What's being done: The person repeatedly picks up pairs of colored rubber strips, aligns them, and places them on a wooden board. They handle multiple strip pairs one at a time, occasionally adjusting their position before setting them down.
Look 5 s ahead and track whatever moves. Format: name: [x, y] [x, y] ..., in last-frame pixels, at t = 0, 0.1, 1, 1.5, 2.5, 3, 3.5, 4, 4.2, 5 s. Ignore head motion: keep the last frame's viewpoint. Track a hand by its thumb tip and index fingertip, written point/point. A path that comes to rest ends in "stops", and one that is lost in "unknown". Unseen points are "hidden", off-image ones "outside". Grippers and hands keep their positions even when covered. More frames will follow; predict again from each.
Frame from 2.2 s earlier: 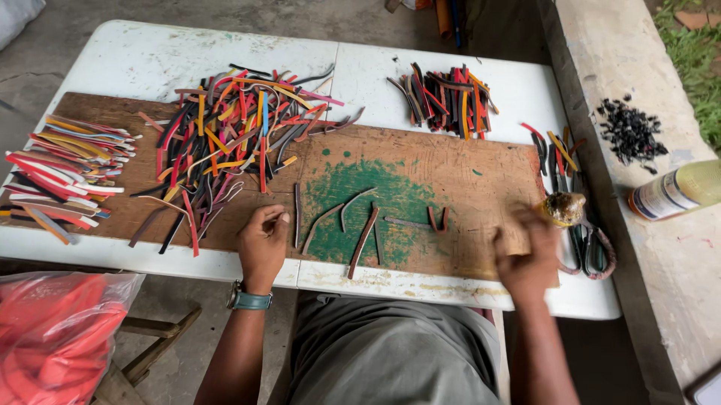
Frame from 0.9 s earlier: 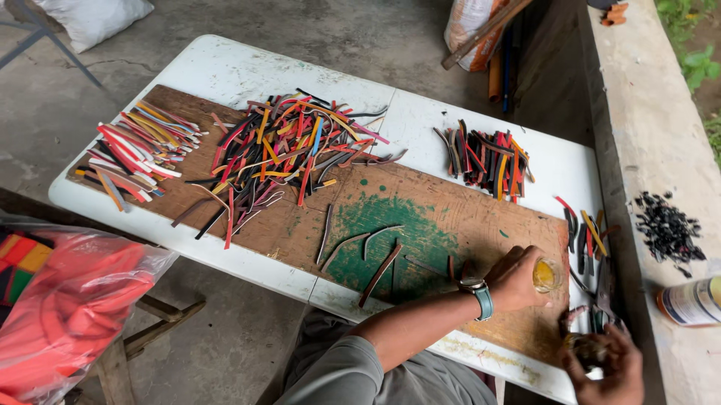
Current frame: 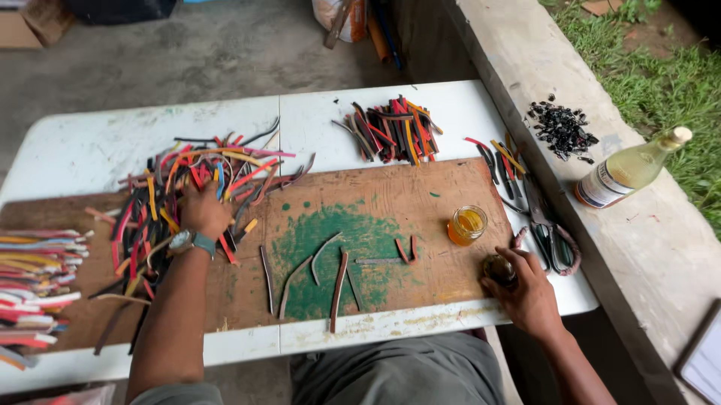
glue-crusted jar lid: [498, 270] [499, 275] [479, 271] hidden hidden [483, 273] stops
red rubber strip: hidden hidden hidden hidden [307, 234] [343, 274] [357, 274] [385, 285] [397, 298] [399, 302]
light blue rubber strip: [220, 180] [226, 188] [316, 202] [315, 205] [314, 215] stops
bunch of mixed colored rubber strips: [208, 182] [214, 190] [271, 203] [287, 205] [270, 219] stops
left hand: [230, 204]/[212, 178] [228, 214]/[218, 195] [305, 205]/[307, 200] [326, 211]/[334, 210] [305, 237]/[292, 216] [344, 282]/[343, 260] [358, 287]/[357, 258] [376, 303]/[384, 260] [385, 312]/[396, 265] [386, 316]/[399, 266]
right hand: [486, 289]/[501, 255] [483, 284]/[497, 251] [471, 285]/[485, 248] [459, 247]/[469, 216] [468, 259]/[470, 229] [459, 262]/[467, 234] [467, 268]/[466, 227] [476, 311]/[450, 256] [464, 317]/[427, 254] [440, 305]/[425, 250]

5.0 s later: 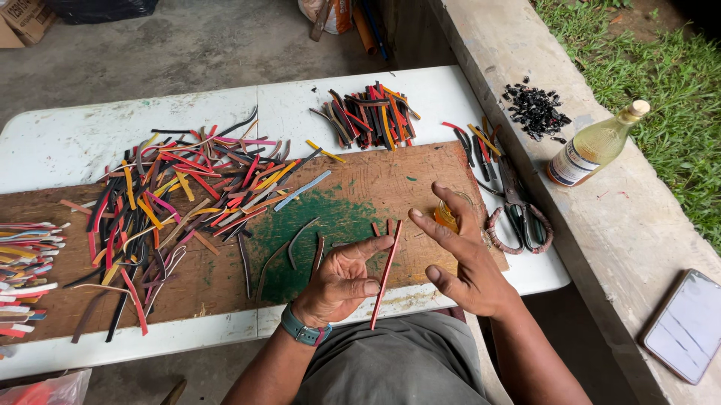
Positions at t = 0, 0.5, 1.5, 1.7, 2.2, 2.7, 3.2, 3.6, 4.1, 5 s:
red rubber strip: [386, 275] [382, 270] [382, 259] [379, 255] [374, 251] [374, 241] [380, 252] [381, 250] [364, 230] [366, 229]
left hand: [374, 288]/[387, 240] [371, 285]/[382, 236] [370, 274]/[380, 229] [368, 270]/[376, 228] [366, 265]/[373, 223] [365, 264]/[370, 216] [375, 274]/[380, 236] [377, 273]/[378, 233] [368, 259]/[365, 222] [367, 274]/[366, 218]
right hand: [426, 275]/[412, 221] [407, 304]/[389, 255] [407, 309]/[392, 248] [391, 320]/[376, 269] [393, 314]/[381, 266] [388, 316]/[379, 275] [396, 271]/[399, 212] [391, 275]/[391, 218] [404, 307]/[380, 247] [398, 322]/[375, 267]

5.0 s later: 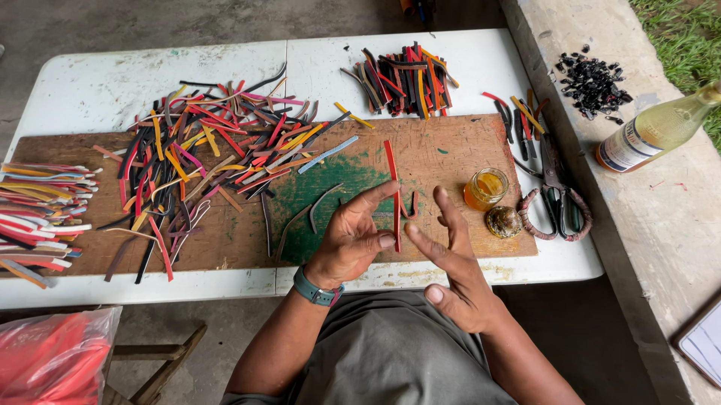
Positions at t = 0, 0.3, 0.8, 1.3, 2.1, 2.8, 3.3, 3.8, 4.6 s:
red rubber strip: [395, 196] [394, 195] [392, 198] [390, 196] [396, 216] [444, 223] stops
left hand: [393, 242]/[396, 184] [389, 239]/[394, 184] [395, 239]/[398, 189] [391, 237]/[392, 186] [389, 256]/[397, 187] [439, 244]/[449, 205] [414, 234]/[425, 204] [322, 149]/[323, 136] [408, 220]/[414, 202]
right hand: [422, 293]/[402, 236] [411, 286]/[401, 239] [411, 278]/[408, 223] [427, 283]/[407, 246] [414, 274]/[399, 235] [510, 229]/[521, 192] [494, 227]/[501, 196] [501, 211]/[507, 184] [494, 213]/[496, 182]

